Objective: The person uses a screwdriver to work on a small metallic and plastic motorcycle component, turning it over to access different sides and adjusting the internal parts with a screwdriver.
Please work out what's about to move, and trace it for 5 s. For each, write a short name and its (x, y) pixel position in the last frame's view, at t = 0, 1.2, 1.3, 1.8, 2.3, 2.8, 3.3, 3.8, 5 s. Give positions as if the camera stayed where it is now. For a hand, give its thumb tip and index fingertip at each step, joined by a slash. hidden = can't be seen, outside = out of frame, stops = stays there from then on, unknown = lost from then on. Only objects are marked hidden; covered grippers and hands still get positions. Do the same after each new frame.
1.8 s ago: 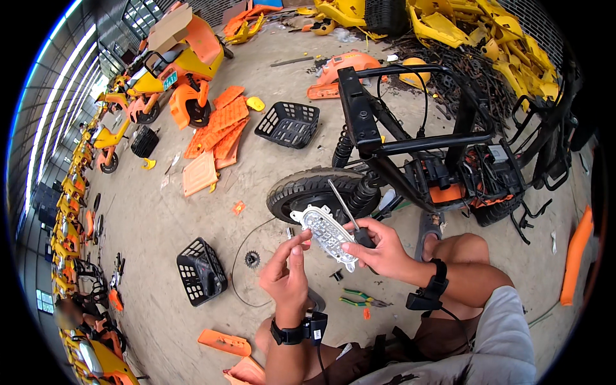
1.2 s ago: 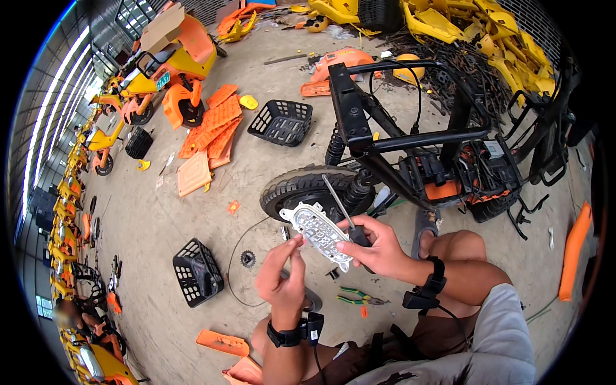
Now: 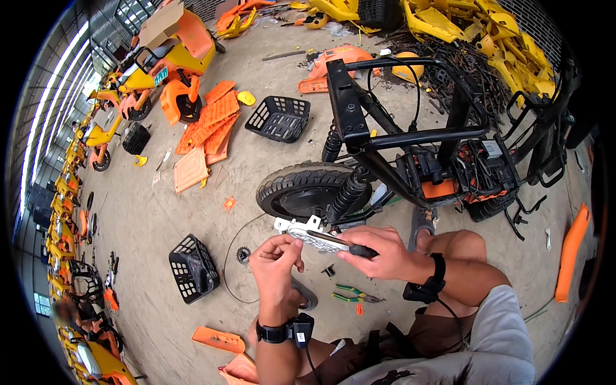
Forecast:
silver oval LED lamp unit: (310, 236) (319, 230) (319, 231) (317, 230) (312, 235) (303, 234) (315, 232) (318, 233) (318, 223)
black and red screwdriver: (348, 247) (355, 222) (353, 222) (348, 235) (344, 245) (335, 241) (340, 235) (345, 219) (344, 219)
left hand: (296, 240)/(296, 241) (275, 232)/(274, 227) (284, 232)/(282, 225) (295, 232)/(290, 224) (291, 233)/(290, 233) (277, 238)/(281, 239) (262, 229)/(267, 232) (282, 228)/(299, 216) (328, 248)/(313, 225)
right hand: (343, 255)/(342, 237) (341, 241)/(338, 223) (339, 244)/(337, 224) (341, 249)/(342, 228) (339, 251)/(339, 234) (332, 252)/(331, 231) (341, 250)/(338, 227) (336, 244)/(332, 224) (337, 239)/(337, 217)

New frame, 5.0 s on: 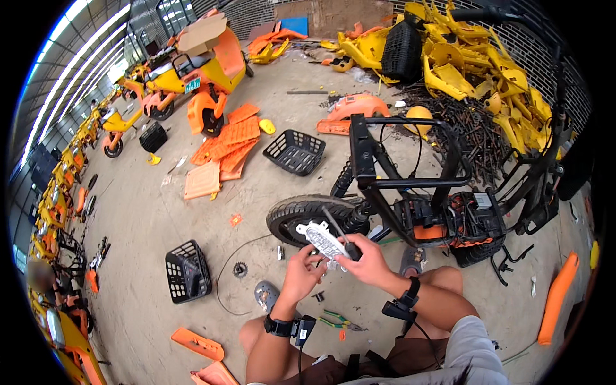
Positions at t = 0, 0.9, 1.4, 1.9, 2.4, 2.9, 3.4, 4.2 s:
silver oval LED lamp unit: (324, 244) (335, 310) (321, 254) (330, 239) (322, 249) (317, 247) (313, 242) (312, 314)
black and red screwdriver: (346, 243) (346, 284) (350, 246) (358, 238) (352, 241) (347, 239) (334, 238) (332, 295)
left hand: (329, 266)/(318, 246) (324, 293)/(323, 282) (317, 263)/(322, 261) (324, 255)/(321, 250) (322, 262)/(319, 255) (315, 264)/(307, 249) (313, 249)/(315, 244) (295, 323)/(300, 313)
right hand: (338, 258)/(342, 240) (354, 305)/(336, 295) (345, 256)/(338, 248) (348, 238)/(344, 237) (338, 246)/(335, 247) (333, 253)/(328, 239) (327, 256)/(328, 236) (325, 317)/(317, 288)

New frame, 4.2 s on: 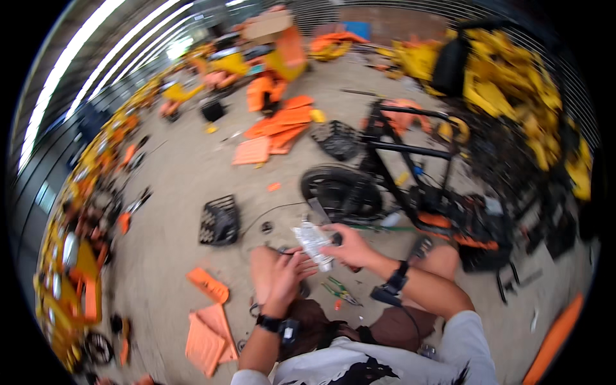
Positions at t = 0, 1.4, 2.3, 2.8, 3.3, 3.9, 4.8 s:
silver oval LED lamp unit: (314, 245) (319, 207) (289, 216) (297, 219) (302, 222) (296, 224) (297, 225)
black and red screwdriver: (333, 234) (358, 227) (332, 235) (329, 228) (329, 225) (320, 214) (320, 216)
left hand: (298, 252)/(305, 249) (298, 213)/(318, 201) (273, 228)/(290, 212) (282, 228)/(299, 215) (291, 226)/(302, 218) (285, 224)/(305, 224) (283, 225)/(305, 223)
right hand: (323, 249)/(323, 227) (361, 254)/(359, 215) (353, 240)/(345, 225) (352, 234)/(343, 217) (349, 218)/(343, 207) (337, 217)/(332, 194) (336, 212)/(335, 190)

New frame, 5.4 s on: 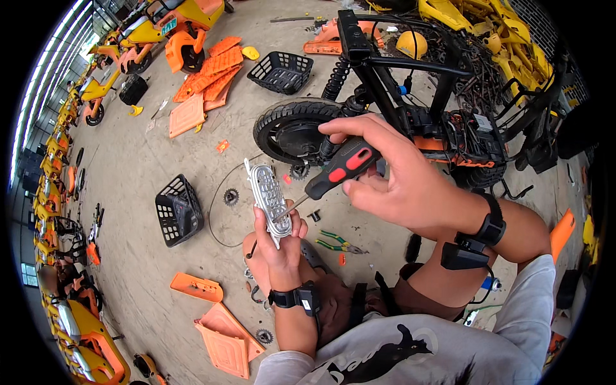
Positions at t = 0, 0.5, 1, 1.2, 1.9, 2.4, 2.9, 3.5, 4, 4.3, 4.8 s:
black and red screwdriver: (314, 190) (318, 199) (320, 194) (325, 197) (323, 191) (325, 194) (324, 192) (326, 191) (321, 198) (318, 199) (318, 205)
right hand: (343, 177)/(332, 138) (347, 189)/(328, 151) (350, 187)/(329, 154) (351, 181)/(334, 146) (350, 186)/(336, 134) (348, 179)/(333, 144) (351, 164)/(337, 146) (370, 168)/(345, 153) (364, 181)/(352, 163) (360, 176)/(346, 155) (360, 185)/(349, 175)

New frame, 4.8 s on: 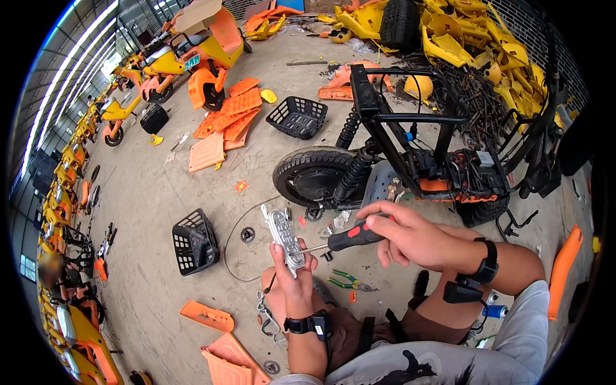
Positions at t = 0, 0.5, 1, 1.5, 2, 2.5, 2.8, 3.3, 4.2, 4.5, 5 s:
silver oval LED lamp unit: (285, 240) (288, 239) (289, 238) (290, 239) (289, 239) (292, 236) (296, 234) (303, 234) (303, 232) (308, 228) (302, 226)
black and red screwdriver: (334, 243) (338, 242) (338, 243) (338, 244) (337, 242) (332, 243) (342, 236) (348, 239) (343, 250) (352, 247) (350, 250)
left hand: (272, 247)/(289, 237) (273, 247)/(291, 237) (275, 248)/(289, 236) (276, 247)/(290, 235) (277, 246)/(290, 236) (288, 244)/(293, 238) (290, 244)/(293, 234) (299, 240)/(303, 234) (299, 239)/(304, 233) (311, 235)/(307, 227) (315, 237)/(307, 229)
right hand: (369, 226)/(360, 218) (374, 223)/(366, 210) (370, 226)/(366, 208) (368, 232)/(369, 219) (371, 223)/(370, 213) (365, 221)/(361, 210) (371, 213)/(367, 204) (371, 227)/(373, 217) (360, 260)/(359, 237) (364, 250)/(367, 235) (368, 256)/(365, 241)

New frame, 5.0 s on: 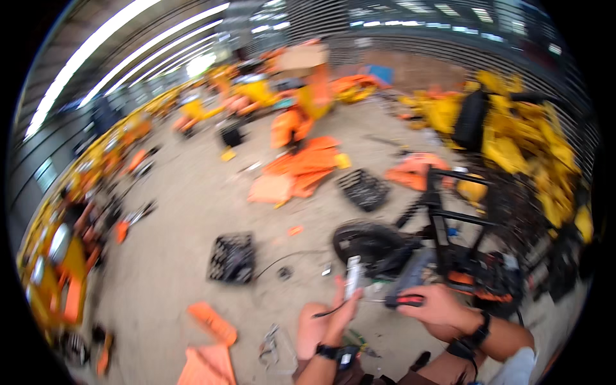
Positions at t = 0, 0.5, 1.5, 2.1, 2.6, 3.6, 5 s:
silver oval LED lamp unit: (352, 277) (361, 271) (391, 336) (382, 343) (471, 344) (474, 267) hidden
black and red screwdriver: (391, 301) (400, 295) (412, 345) (405, 348) (492, 349) hidden (402, 322)
left hand: (360, 288)/(354, 281) (370, 281)/(361, 269) (380, 337)/(394, 339) (335, 344)/(345, 342) (352, 348)/(349, 361) (348, 348)/(346, 355) (386, 356)/(393, 347)
right hand: (403, 308)/(403, 298) (419, 287)/(413, 298) (398, 346)/(390, 347) (391, 350)/(384, 353) (481, 353)/(468, 346) (476, 266)/(476, 271) (411, 317)/(389, 321)

